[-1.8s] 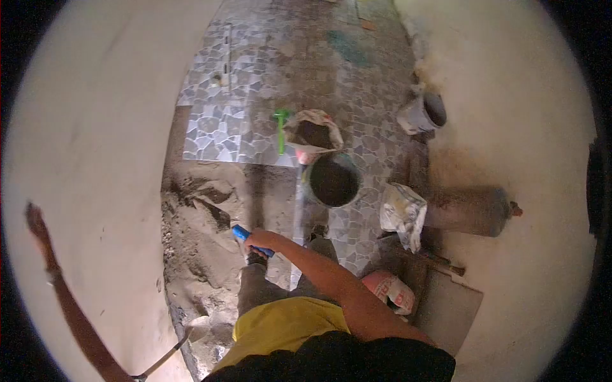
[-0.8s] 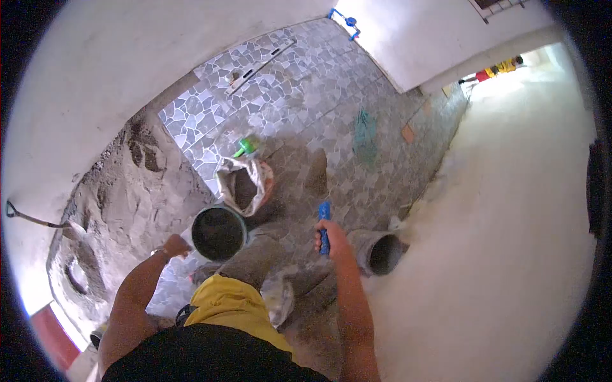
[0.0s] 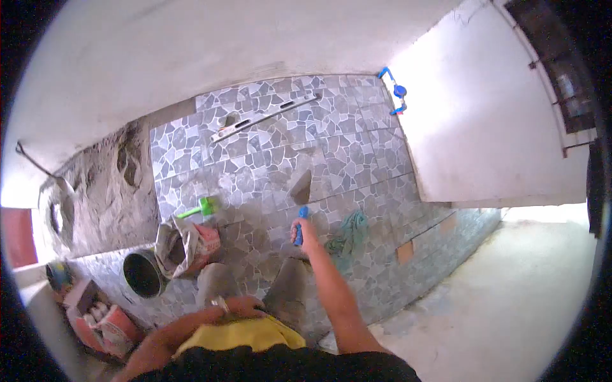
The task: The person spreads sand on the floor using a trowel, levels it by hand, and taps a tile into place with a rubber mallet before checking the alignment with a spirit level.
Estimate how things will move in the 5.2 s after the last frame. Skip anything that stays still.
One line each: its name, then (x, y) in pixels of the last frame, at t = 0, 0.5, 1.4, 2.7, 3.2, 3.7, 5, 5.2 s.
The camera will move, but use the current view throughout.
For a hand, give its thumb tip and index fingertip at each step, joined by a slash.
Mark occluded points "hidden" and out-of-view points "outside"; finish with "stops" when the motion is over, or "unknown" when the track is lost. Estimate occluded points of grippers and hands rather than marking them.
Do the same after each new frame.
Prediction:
trowel with blue handle: (303, 207) (305, 160) (302, 154) (331, 153) (293, 153) (311, 163) (322, 157) (318, 157)
left hand: (265, 319)/(261, 314) (298, 272)/(298, 273) (295, 212)/(293, 210) (292, 210)/(291, 207) (291, 209)/(290, 208) (288, 208)/(288, 206) stops
right hand: (295, 223)/(295, 228) (303, 170)/(309, 173) (306, 160)/(308, 154) (331, 157)/(334, 153) (298, 157)/(297, 151) (314, 168)/(314, 162) (321, 157)/(323, 164) (319, 157)/(321, 164)

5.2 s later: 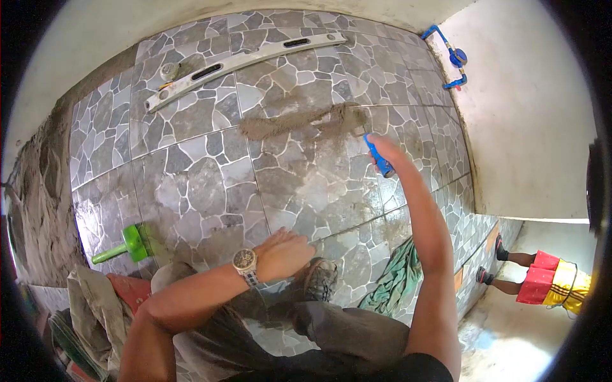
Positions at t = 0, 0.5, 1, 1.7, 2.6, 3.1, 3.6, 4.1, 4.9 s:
trowel with blue handle: (365, 137) (356, 138) (368, 134) (335, 138) (290, 122) (339, 107) (375, 124) (299, 152) (338, 110)
left hand: (303, 264)/(302, 254) (300, 263)/(300, 255) (301, 260)/(299, 252) (302, 264)/(302, 257) (265, 275)/(264, 266) (225, 258)/(223, 237) (231, 292)/(235, 276) (225, 304)/(226, 285) (246, 297)/(240, 276)
right hand: (368, 136)/(371, 152) (361, 145)/(365, 151) (373, 143)/(377, 137) (343, 149)/(350, 140) (298, 129)/(301, 120) (350, 110)/(347, 104) (376, 132)/(380, 126) (297, 158)/(306, 156) (352, 110)/(349, 107)

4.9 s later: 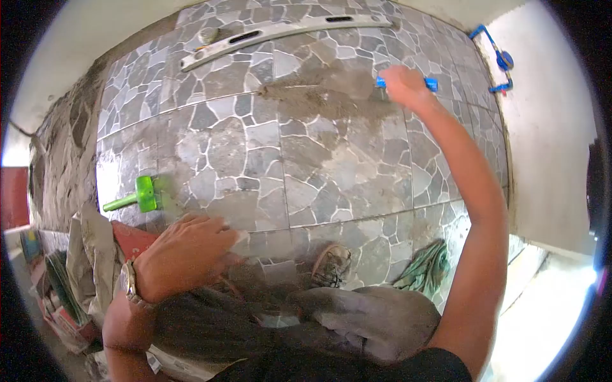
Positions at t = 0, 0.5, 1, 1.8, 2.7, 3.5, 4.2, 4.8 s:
trowel with blue handle: (378, 83) (446, 110) (424, 113) (316, 88) (452, 110) (435, 114) (433, 122) (434, 135)
left hand: (233, 260)/(234, 236) (246, 245)/(249, 225) (221, 259)/(227, 240) (211, 280)/(216, 266) (250, 252)/(256, 228) (229, 258)/(241, 234) (232, 262)/(240, 240) (226, 274)/(229, 258)
right hand: (392, 84)/(389, 81) (451, 117)/(452, 109) (427, 120)/(433, 114) (323, 103)/(323, 89) (459, 113)/(460, 111) (437, 111)/(445, 120) (433, 135)/(440, 128) (424, 145)/(431, 141)

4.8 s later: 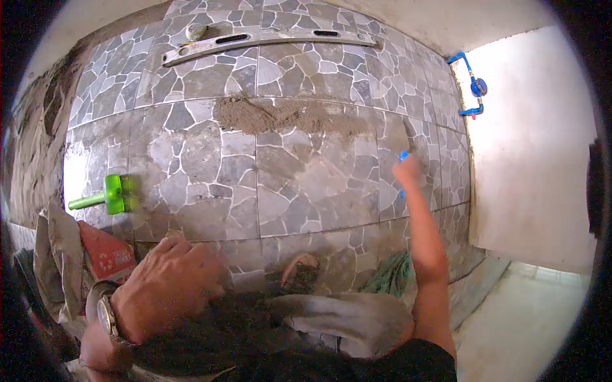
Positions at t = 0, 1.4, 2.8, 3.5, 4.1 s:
trowel with blue handle: (404, 154) (294, 146) (308, 117) (308, 90) (405, 117)
left hand: (214, 287)/(217, 271) (223, 351)/(237, 341) (203, 348)/(201, 339) (223, 313)/(226, 300) (226, 304)/(233, 282)
right hand: (394, 162)/(400, 159) (301, 161)/(309, 151) (315, 128)/(319, 114) (324, 91)/(323, 86) (413, 124)/(412, 115)

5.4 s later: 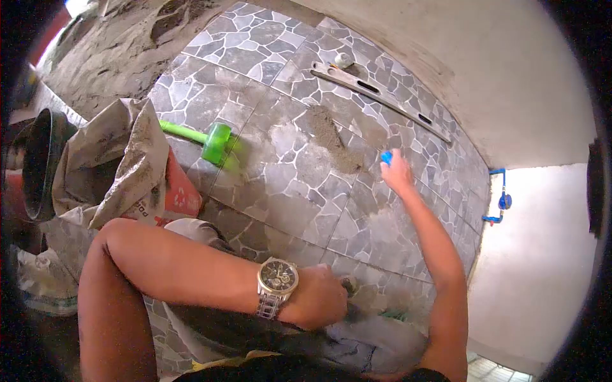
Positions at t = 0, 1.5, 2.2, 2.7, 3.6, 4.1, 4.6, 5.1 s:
trowel with blue handle: (385, 155) (317, 96) (372, 130) (325, 101) (410, 182) (387, 177) (378, 195) (370, 151)
left hand: (313, 314)/(311, 308) (306, 302)/(299, 295) (307, 314)/(302, 309) (297, 306)/(289, 301) (289, 329)/(283, 314) (287, 317)/(282, 309) (290, 331)/(287, 321) (282, 302)/(280, 296)
right hand: (381, 165)/(390, 159) (323, 100)/(327, 96) (374, 136)/(378, 133) (331, 108)/(336, 104) (406, 186)/(413, 186) (377, 178)/(381, 186) (369, 194)/(370, 200) (357, 152)/(357, 158)

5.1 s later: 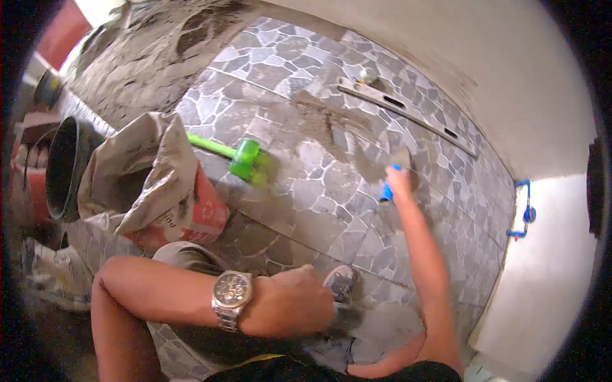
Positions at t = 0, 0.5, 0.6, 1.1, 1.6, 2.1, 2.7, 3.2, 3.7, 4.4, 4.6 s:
trowel with blue handle: (397, 167) (329, 123) (363, 144) (361, 200) (374, 191) (409, 185) (400, 232) (369, 182) (461, 224) (461, 261) (451, 290)
left hand: (304, 317)/(303, 311) (306, 306)/(301, 300) (298, 310)/(292, 303) (302, 310)/(299, 304) (287, 267)/(283, 263) (292, 272)/(291, 264) (289, 280)/(292, 270) (304, 282)/(305, 275) (306, 257)/(300, 246) (327, 275)/(321, 266) (306, 272)/(305, 262)
right hand: (384, 168)/(384, 175) (325, 135)/(329, 138) (356, 151)/(360, 156) (357, 207)/(355, 213) (370, 196)/(369, 202) (405, 191)/(410, 194) (400, 239)/(406, 236) (368, 189)/(366, 195) (458, 228)/(462, 227) (457, 271)/(461, 267) (449, 299)/(454, 294)

